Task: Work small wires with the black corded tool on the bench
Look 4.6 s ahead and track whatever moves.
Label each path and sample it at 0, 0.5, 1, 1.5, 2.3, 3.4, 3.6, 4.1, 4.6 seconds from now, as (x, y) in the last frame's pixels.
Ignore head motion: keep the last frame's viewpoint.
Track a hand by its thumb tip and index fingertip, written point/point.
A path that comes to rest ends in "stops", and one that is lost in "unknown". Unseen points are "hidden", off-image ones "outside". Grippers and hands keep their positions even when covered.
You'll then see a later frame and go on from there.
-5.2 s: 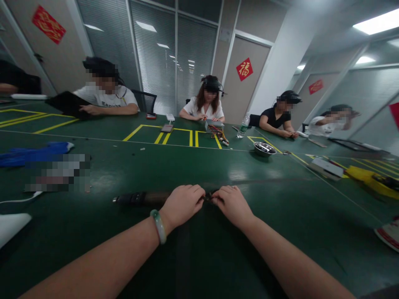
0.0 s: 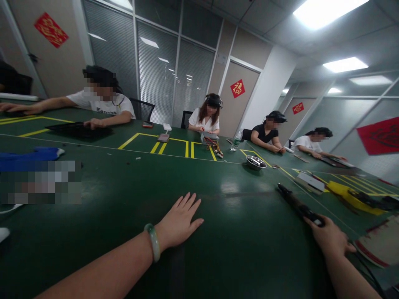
black corded electric screwdriver: (300, 208) (236, 192) (202, 196) (156, 202) stops
left hand: (202, 221)/(202, 201) (206, 224)/(208, 195) (202, 210)/(199, 184) (195, 207)/(200, 200) (197, 209)/(197, 206) stops
right hand: (307, 216)/(318, 217) (252, 203)/(253, 190) unknown

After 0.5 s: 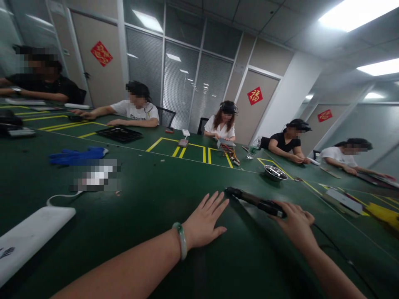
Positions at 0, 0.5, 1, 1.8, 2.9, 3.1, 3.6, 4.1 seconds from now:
black corded electric screwdriver: (256, 202) (223, 202) (182, 202) stops
left hand: (228, 230)/(230, 201) (225, 215)/(221, 190) (216, 212)/(220, 206) (218, 214)/(217, 211) stops

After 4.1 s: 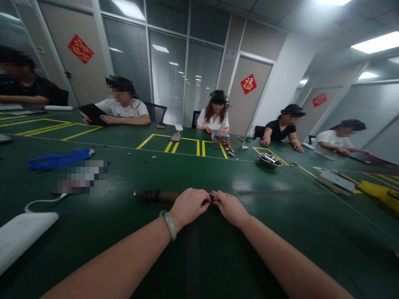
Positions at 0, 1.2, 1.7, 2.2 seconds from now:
black corded electric screwdriver: (173, 197) hidden hidden (313, 214)
left hand: (210, 205)/(210, 204) (211, 210)/(209, 193) stops

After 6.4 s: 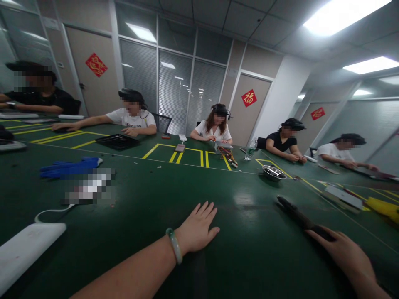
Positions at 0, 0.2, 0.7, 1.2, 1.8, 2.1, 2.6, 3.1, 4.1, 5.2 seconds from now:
black corded electric screwdriver: hidden (271, 216) (178, 219) (179, 219) (185, 218) stops
left hand: (220, 229)/(220, 210) (223, 231)/(222, 204) (221, 216)/(219, 192) (218, 226)/(219, 212) (218, 226)/(220, 220) (222, 225)/(221, 220) (222, 225)/(221, 222) (222, 225)/(221, 223) (222, 225)/(221, 223) (227, 230)/(233, 222)

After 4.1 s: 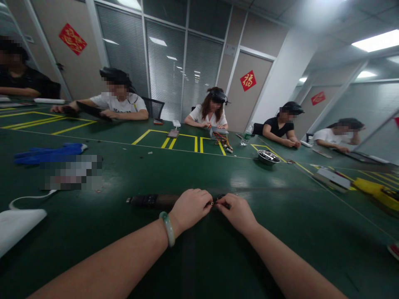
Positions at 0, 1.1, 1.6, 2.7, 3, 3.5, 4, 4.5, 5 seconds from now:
black corded electric screwdriver: (169, 201) (167, 202) (251, 193) (310, 202) stops
left hand: (212, 206)/(210, 205) (215, 211)/(221, 203) (215, 223)/(221, 218) (209, 209)/(210, 194) unknown
right hand: (219, 205)/(218, 206) (220, 202)/(216, 204) (288, 205)/(287, 208) (234, 202)/(230, 186) (180, 246)/(175, 207) (193, 239)/(181, 206) unknown

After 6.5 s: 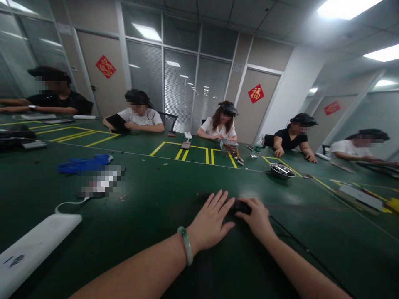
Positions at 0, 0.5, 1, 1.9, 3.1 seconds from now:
black corded electric screwdriver: (232, 205) (191, 203) (190, 209) (191, 213) (189, 213)
left hand: (236, 225)/(235, 199) (224, 215)/(226, 197) (222, 219)/(224, 209) (220, 222)/(221, 219) (223, 222)/(221, 221)
right hand: (239, 211)/(239, 201) (238, 225)/(240, 208) (249, 202)/(249, 204) (234, 220)/(233, 221) (229, 217)/(227, 218)

